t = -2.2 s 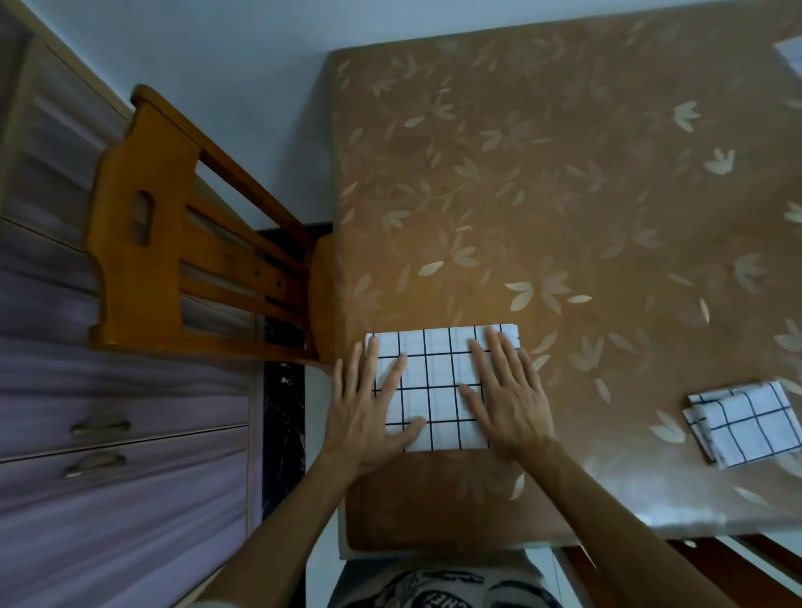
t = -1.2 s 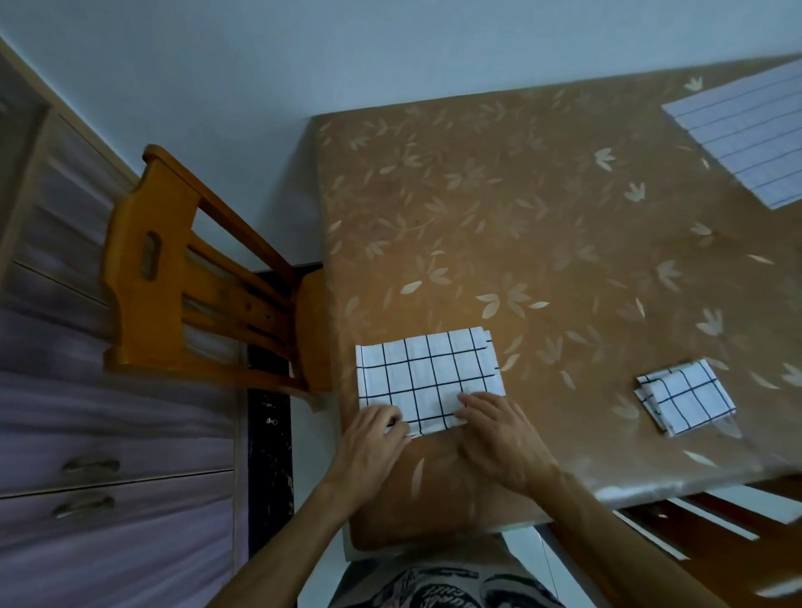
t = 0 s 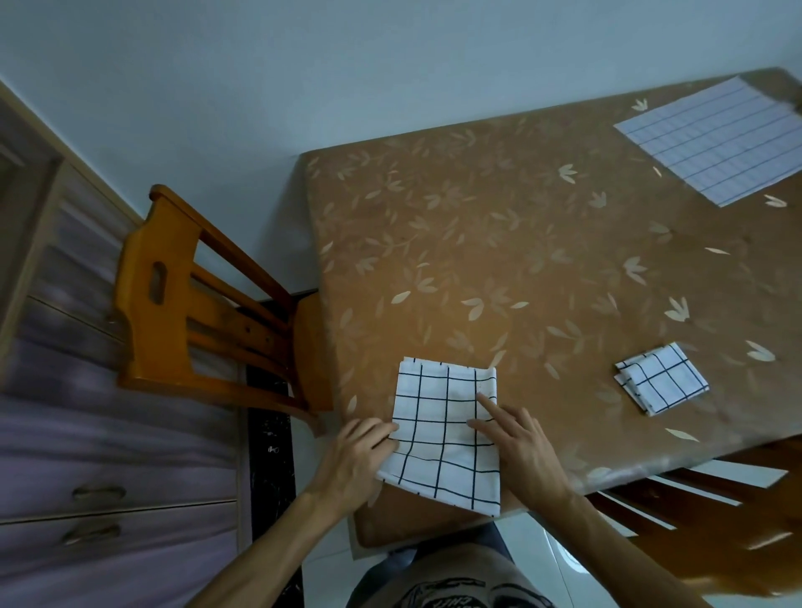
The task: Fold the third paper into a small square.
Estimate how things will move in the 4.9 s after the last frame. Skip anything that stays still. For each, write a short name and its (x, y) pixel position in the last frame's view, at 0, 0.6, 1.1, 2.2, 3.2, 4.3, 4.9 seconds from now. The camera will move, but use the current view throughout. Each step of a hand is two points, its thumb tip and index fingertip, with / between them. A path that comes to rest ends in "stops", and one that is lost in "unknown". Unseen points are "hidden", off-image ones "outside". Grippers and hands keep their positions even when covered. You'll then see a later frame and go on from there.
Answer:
white checkered cloth: (445, 432) (448, 403) (458, 409) (458, 409) (457, 409) (443, 416) (445, 414)
left hand: (370, 467)/(395, 450) (406, 416)/(410, 423) (416, 427)/(410, 434) (454, 429)/(463, 393) (443, 430)/(431, 385) (433, 410)/(433, 390) (416, 421)/(416, 404)
right hand: (489, 462)/(475, 424) (489, 417)/(484, 408) (506, 416)/(509, 441) (501, 405)/(510, 413) (490, 407)/(505, 377) (482, 402)/(472, 390) (483, 420)/(471, 410)

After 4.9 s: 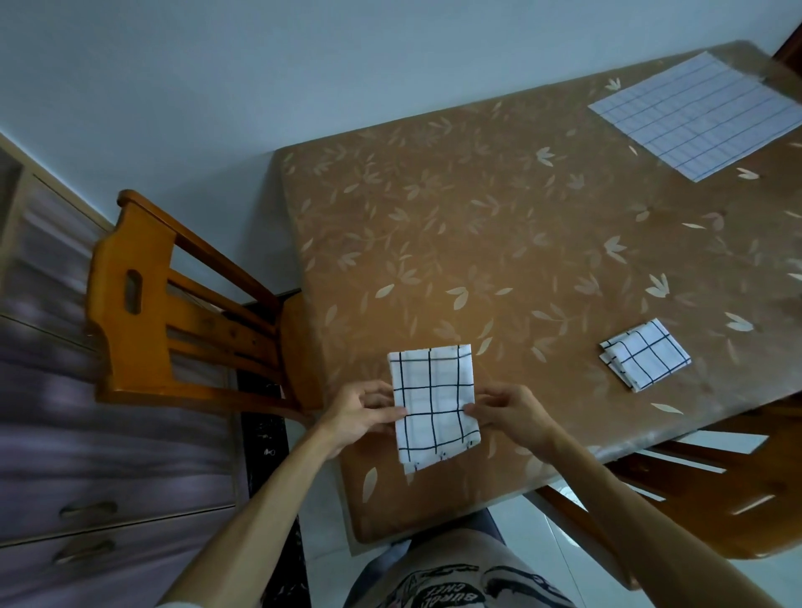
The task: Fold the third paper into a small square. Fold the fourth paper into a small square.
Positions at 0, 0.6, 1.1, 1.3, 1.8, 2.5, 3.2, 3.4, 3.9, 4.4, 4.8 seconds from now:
white checkered cloth: (434, 405) (446, 382) (467, 376) (473, 368) (474, 377) (471, 378) (477, 379) (477, 379) (480, 382) (479, 381) (497, 386)
left hand: (405, 414)/(404, 397) (405, 376)/(421, 374) (454, 367)/(443, 361) (460, 365)/(454, 359) (447, 355)/(444, 361) (455, 392)/(468, 376) (460, 388)/(459, 351) (468, 397)/(476, 349) (462, 402)/(463, 365) (448, 386)/(438, 351) (478, 357)/(486, 351)
right hand: (471, 408)/(459, 399) (481, 364)/(483, 363) (483, 347)/(477, 340) (485, 339)/(499, 354) (474, 342)/(485, 360) (478, 341)/(481, 346) (481, 392)/(497, 362) (482, 384)/(494, 361) (492, 402)/(493, 367) (507, 395)/(503, 362) (554, 384)/(540, 379)

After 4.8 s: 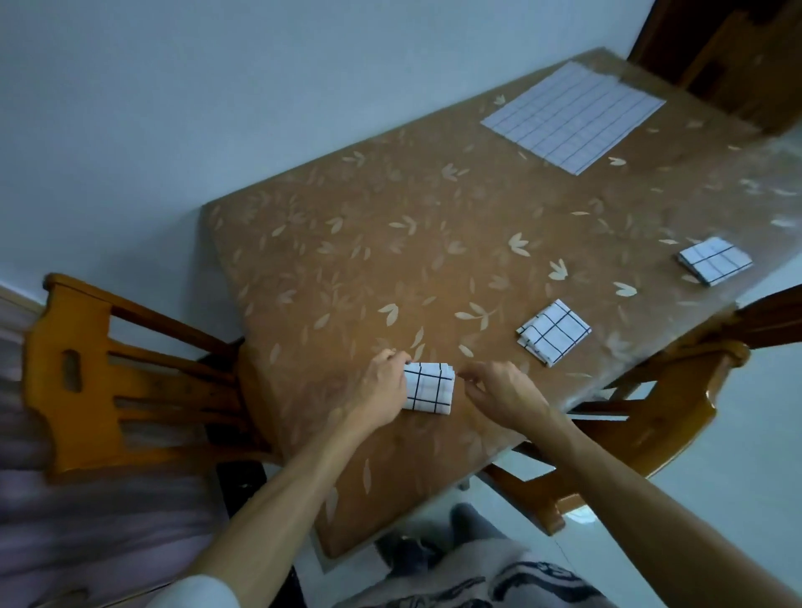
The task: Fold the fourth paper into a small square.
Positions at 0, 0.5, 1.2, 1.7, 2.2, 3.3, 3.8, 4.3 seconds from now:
left hand: (400, 366)/(409, 359) (558, 341)/(556, 339) outside outside outside outside outside (751, 32)/(735, 44)
right hand: (467, 375)/(458, 373) (650, 345)/(629, 332) outside outside outside outside outside (744, 10)/(722, 19)

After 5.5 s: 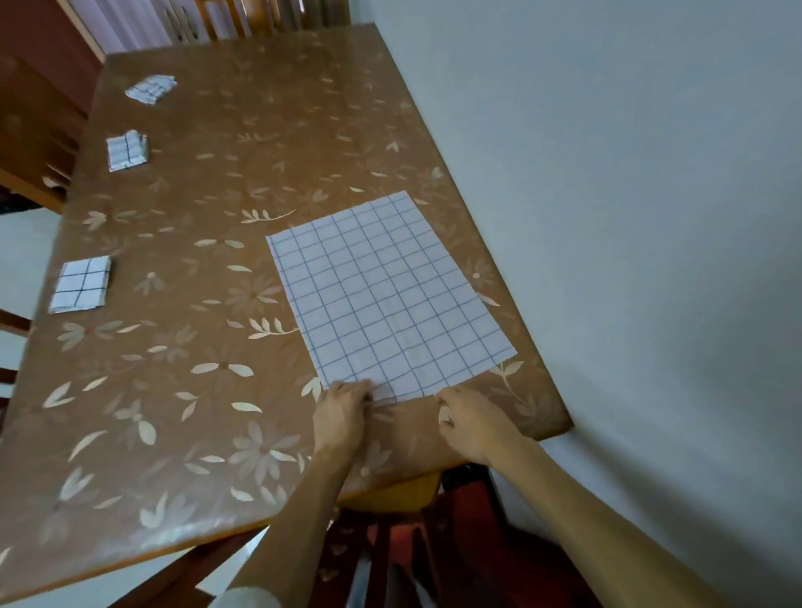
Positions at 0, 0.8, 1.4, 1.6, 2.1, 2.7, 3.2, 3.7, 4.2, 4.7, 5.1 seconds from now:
white checkered cloth: (382, 298) (304, 358) (303, 387) (302, 395) (307, 431) (322, 426) (318, 423) (318, 423) (318, 423) (308, 430) (300, 416)
left hand: (361, 405)/(369, 398) (211, 435)/(208, 440) (219, 457)/(210, 459) (200, 423)/(201, 427) (213, 415)/(208, 411) (237, 400)/(226, 403) (310, 427)/(308, 392) (256, 453)/(248, 412) (260, 448)/(257, 410) (339, 505)/(346, 479) (283, 478)/(305, 469)
right hand: (441, 418)/(437, 400) (383, 432)/(375, 427) (386, 421)/(378, 411) (394, 406)/(390, 393) (394, 405)/(393, 395) (394, 373)/(407, 361) (334, 412)/(340, 378) (360, 443)/(376, 401) (409, 512)/(385, 460) (370, 490)/(360, 471) (376, 518)/(353, 483)

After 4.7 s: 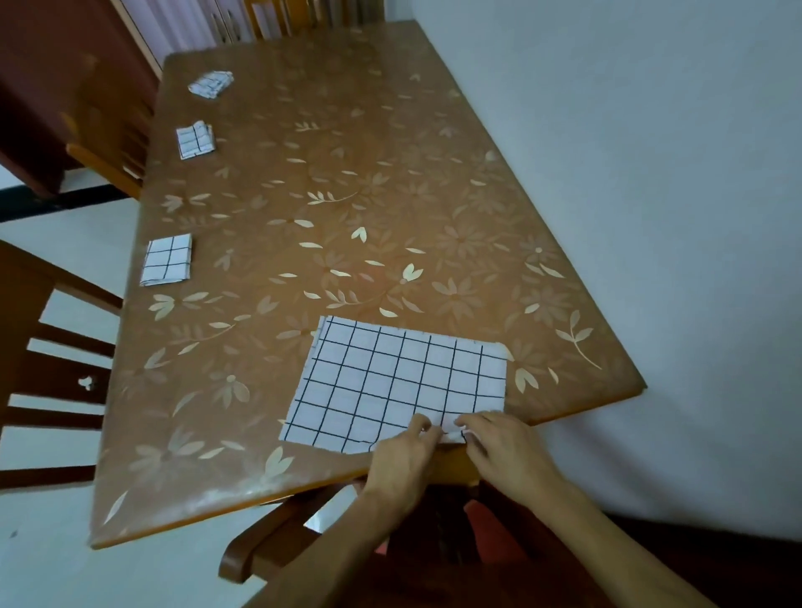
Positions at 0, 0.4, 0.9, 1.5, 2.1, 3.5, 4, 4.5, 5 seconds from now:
white checkered cloth: (399, 386) (393, 371) (374, 402) (361, 401) (372, 392) (376, 390) (376, 390) (372, 391) (382, 405)
left hand: (433, 454)/(437, 431) (385, 425)/(404, 417) (342, 447)/(352, 440) (304, 434)/(310, 432) (307, 419)/(299, 423) (364, 404)/(356, 362) (327, 390)/(309, 361) (340, 425)/(294, 410) (340, 412)/(335, 382)
right hand: (468, 436)/(456, 420) (471, 464)/(449, 431) (427, 456)/(422, 435) (420, 416)/(417, 417) (429, 397)/(442, 412) (375, 392)/(374, 358) (415, 371)/(428, 338) (378, 366)/(377, 331) (385, 381)/(401, 366)

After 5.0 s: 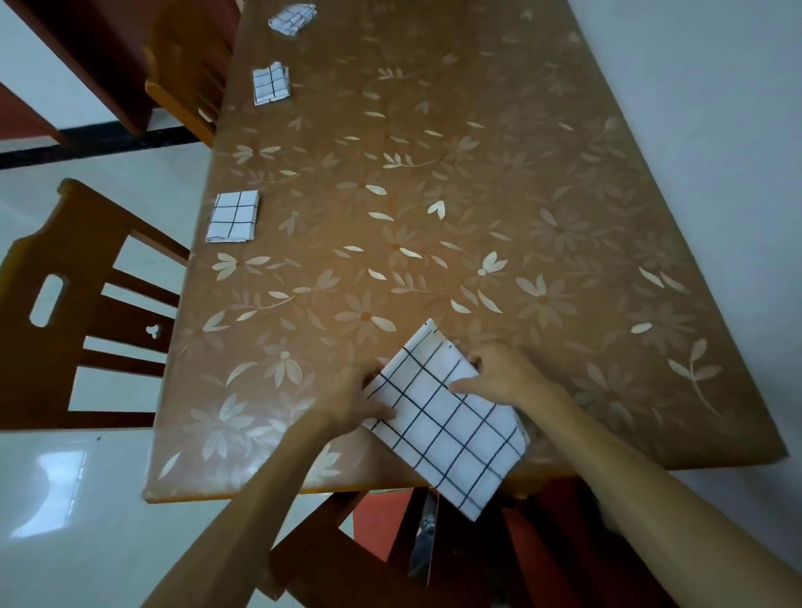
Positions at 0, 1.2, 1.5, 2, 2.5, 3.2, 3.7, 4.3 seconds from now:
white checkered cloth: (444, 417) (466, 397) (468, 397) (465, 431) (452, 426) (452, 430) (452, 430) (463, 430)
left hand: (395, 417)/(394, 383) (416, 395)/(410, 392) (413, 395)/(403, 390) (405, 390)/(414, 396) (407, 407)/(408, 399) (431, 439)/(421, 389) (425, 452)/(412, 394) (464, 402)/(460, 399)
right hand: (450, 390)/(469, 374) (505, 389)/(503, 385) (513, 402)/(504, 389) (518, 381)/(503, 386) (479, 412)/(471, 380) (442, 445)/(437, 401) (468, 426)/(489, 384) (473, 398)/(477, 382)

